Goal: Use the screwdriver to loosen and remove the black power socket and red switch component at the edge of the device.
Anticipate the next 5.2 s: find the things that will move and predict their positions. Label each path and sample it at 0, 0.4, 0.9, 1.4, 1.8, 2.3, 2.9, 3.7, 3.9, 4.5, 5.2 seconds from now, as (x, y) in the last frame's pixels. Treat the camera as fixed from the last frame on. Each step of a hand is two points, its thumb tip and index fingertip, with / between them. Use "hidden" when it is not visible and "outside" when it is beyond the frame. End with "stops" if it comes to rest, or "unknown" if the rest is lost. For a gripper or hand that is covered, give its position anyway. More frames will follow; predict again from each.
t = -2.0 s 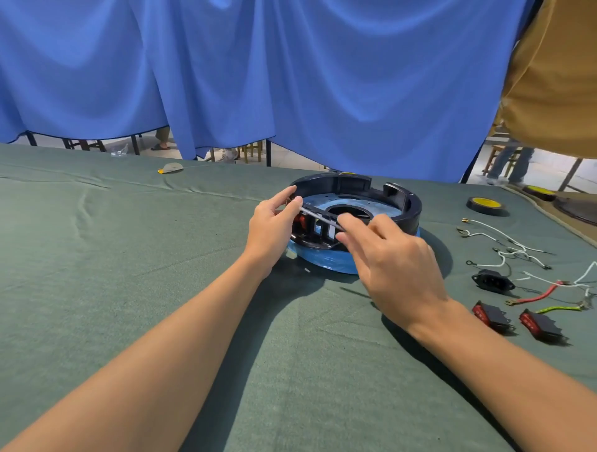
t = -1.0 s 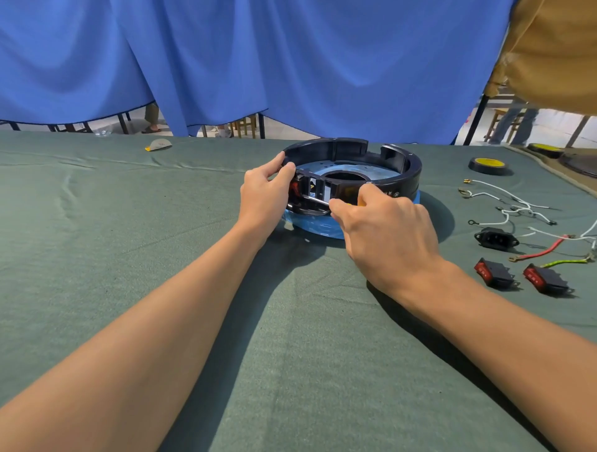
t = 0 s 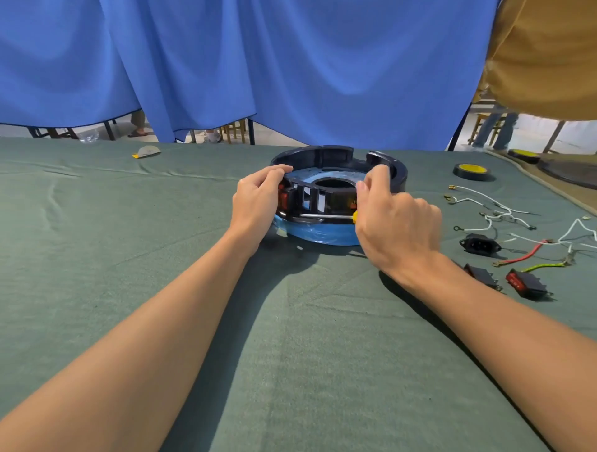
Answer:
round black and blue appliance base: (336, 194) (332, 188) (332, 189) (280, 188) (281, 187) (282, 188) (279, 186) (280, 189) (281, 189) (281, 191) (292, 195)
yellow-handled screwdriver: (353, 217) (367, 213) (408, 177) (377, 223) (402, 216) (394, 221) (370, 197) (405, 198) (397, 192) (463, 212) (528, 269)
red rocker switch: (285, 199) (285, 199) (285, 199) (285, 199) (285, 199) (285, 199) (285, 199) (394, 203) (406, 205) (453, 211) (514, 288)
left hand: (278, 170)/(297, 168) (283, 171)/(300, 172) (322, 190)/(328, 177) (329, 188)/(319, 184) (329, 190)/(313, 188) (327, 190)/(313, 189) (327, 191)/(313, 187) (327, 192)/(314, 194) (326, 193)/(312, 193) (328, 203)/(316, 194) (337, 211)/(324, 193)
right hand: (362, 181)/(375, 185) (370, 182)/(395, 183) (393, 165)/(409, 181) (366, 218)/(375, 222) (391, 208)/(398, 213) (392, 212)/(398, 217) (377, 200)/(377, 213) (387, 200)/(396, 200) (377, 200)/(395, 206) (438, 227)/(428, 210) (493, 304)/(508, 277)

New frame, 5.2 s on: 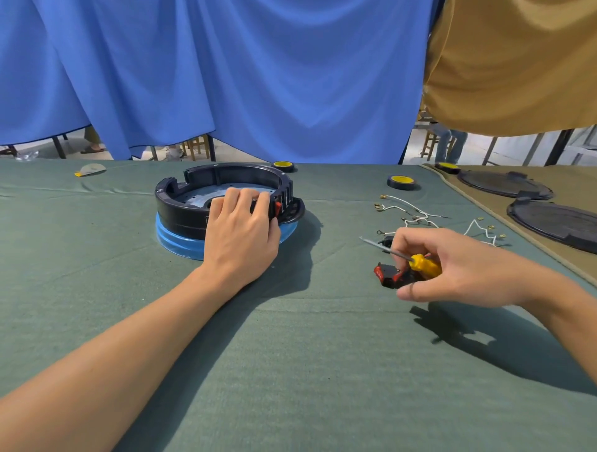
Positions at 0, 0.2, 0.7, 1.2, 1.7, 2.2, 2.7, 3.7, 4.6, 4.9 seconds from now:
round black and blue appliance base: (226, 207) (226, 207) (225, 208) (228, 204) (265, 217) (277, 222) (276, 223) (271, 220) (259, 204) (255, 203)
yellow-handled screwdriver: (414, 261) (402, 273) (401, 277) (383, 240) (324, 186) (275, 188) (277, 189) (283, 166) (327, 161) (324, 209)
red rocker switch: (392, 276) (396, 288) (393, 299) (398, 297) stops
left hand: (269, 220)/(258, 204) (269, 219)/(257, 203) (269, 218)/(258, 205) (263, 199)/(252, 206) (221, 199)/(206, 194) (224, 192)/(228, 192) (226, 190)/(224, 192) (217, 188)/(220, 173) (262, 202)/(231, 212) (256, 206)/(245, 198)
right hand: (392, 293)/(399, 268) (381, 306)/(390, 283) (381, 311)/(384, 298) (362, 252)/(360, 245) (296, 188)/(303, 193) (282, 188)/(252, 200) (279, 186)/(247, 201) (286, 174)/(262, 178) (328, 197)/(325, 179) (318, 209)/(320, 207)

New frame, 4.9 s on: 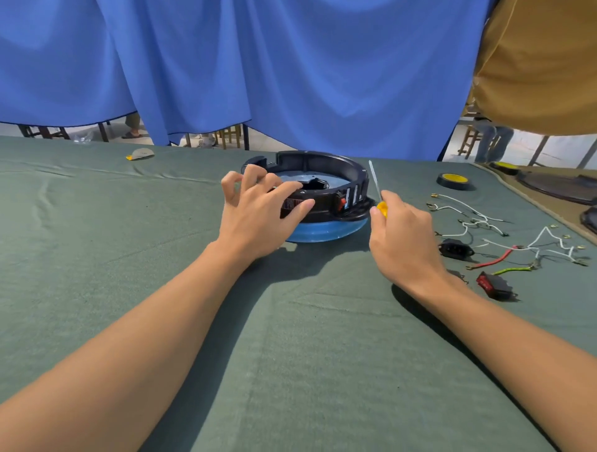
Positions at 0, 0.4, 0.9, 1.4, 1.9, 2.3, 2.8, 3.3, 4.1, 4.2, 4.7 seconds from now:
round black and blue appliance base: (308, 196) (291, 196) (278, 197) stops
yellow-handled screwdriver: (382, 205) (363, 220) (352, 209) (345, 210) (342, 211) (358, 205) (347, 210) (345, 211) (387, 189) (388, 190) (370, 189)
red rocker switch: (341, 201) (341, 201) (341, 201) (341, 201) (341, 201) (341, 201) (341, 201) (341, 201) (341, 201) (341, 201) (361, 190)
left hand: (311, 199)/(297, 190) (327, 197)/(300, 209) (330, 199)/(301, 216) (327, 188)/(306, 204) (328, 188)/(308, 203) (328, 188)/(308, 203) (328, 188)/(307, 206) (327, 187)/(308, 206) (321, 189)/(311, 201) stops
right hand: (375, 205)/(376, 203) (362, 219)/(358, 205) (356, 228)/(350, 218) (342, 230)/(339, 226) (334, 222)/(324, 220) (360, 214)/(363, 200) (331, 222)/(331, 219) (345, 206)/(337, 212) (386, 198)/(383, 201) (384, 199)/(384, 202) (360, 196)/(359, 196)

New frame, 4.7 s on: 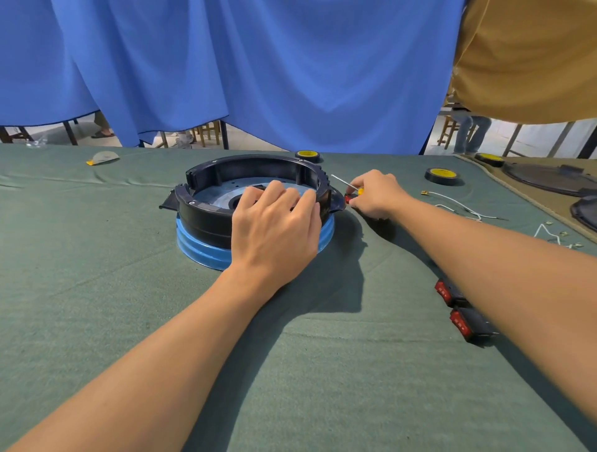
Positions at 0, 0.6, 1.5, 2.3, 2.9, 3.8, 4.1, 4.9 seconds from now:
round black and blue appliance base: (254, 207) (257, 211) (259, 212) (257, 210) (295, 217) (307, 203) (307, 201) (356, 172)
yellow-handled screwdriver: (358, 190) (453, 216) (528, 293) (542, 266) (388, 175) (385, 184) (385, 185) (455, 168)
red rocker switch: (351, 198) (467, 249) (548, 349) (506, 322) (506, 322) hidden hidden hidden
left hand: (308, 195)/(297, 209) (314, 207)/(307, 197) (318, 225)/(313, 202) (312, 216)/(296, 199) (309, 200)/(306, 217) (272, 168)/(279, 162) (263, 173)/(234, 156) (323, 221)/(323, 79)
right hand: (347, 198)/(346, 198) (433, 240)/(418, 229) (513, 354)/(511, 317) (517, 298)/(506, 282) (360, 183)/(377, 198) (343, 186)/(367, 173) (348, 185)/(362, 181) (418, 172)/(419, 163)

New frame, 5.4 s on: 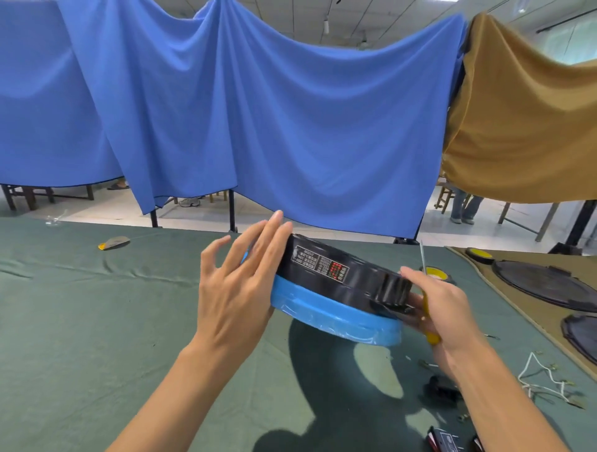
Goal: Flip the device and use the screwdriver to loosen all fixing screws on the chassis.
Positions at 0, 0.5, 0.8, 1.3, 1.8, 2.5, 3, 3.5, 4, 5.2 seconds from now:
round black and blue appliance base: (331, 289) (335, 258) (330, 261) (320, 307) (313, 314) (301, 323) (282, 341) (282, 339) stops
yellow-handled screwdriver: (426, 298) (433, 299) (436, 281) (417, 292) (404, 307) (386, 295) (356, 276) (371, 303) (363, 282) (369, 283)
left hand: (257, 269)/(281, 222) (288, 248)/(273, 233) (276, 250)/(274, 256) (247, 274)/(259, 280) (244, 316)/(258, 309) (344, 344)/(331, 320) (342, 361)/(336, 313) (339, 347)/(343, 311) (341, 339)/(344, 332) (349, 336)/(351, 324)
right hand: (397, 271)/(391, 281) (420, 260)/(399, 260) (402, 267)/(398, 274) (393, 292)/(407, 315) (371, 316)/(375, 315) (382, 321)/(372, 316) (339, 283)/(338, 277) (365, 317)/(369, 323) (359, 287)/(357, 276) (354, 271)/(364, 256)

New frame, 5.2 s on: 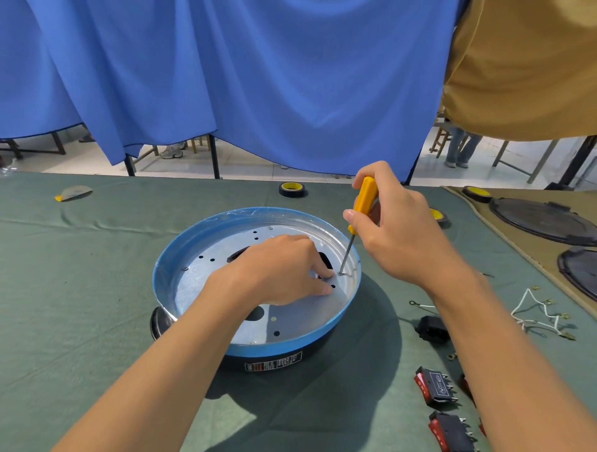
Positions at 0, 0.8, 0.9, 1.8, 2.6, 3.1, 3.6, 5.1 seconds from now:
right hand: (340, 209)/(352, 190) (321, 184)/(355, 196) (338, 184)/(361, 194) (333, 202)/(336, 171) (341, 179)/(338, 172) (344, 178)/(341, 174) (338, 181)/(341, 174) (330, 187)/(343, 178)

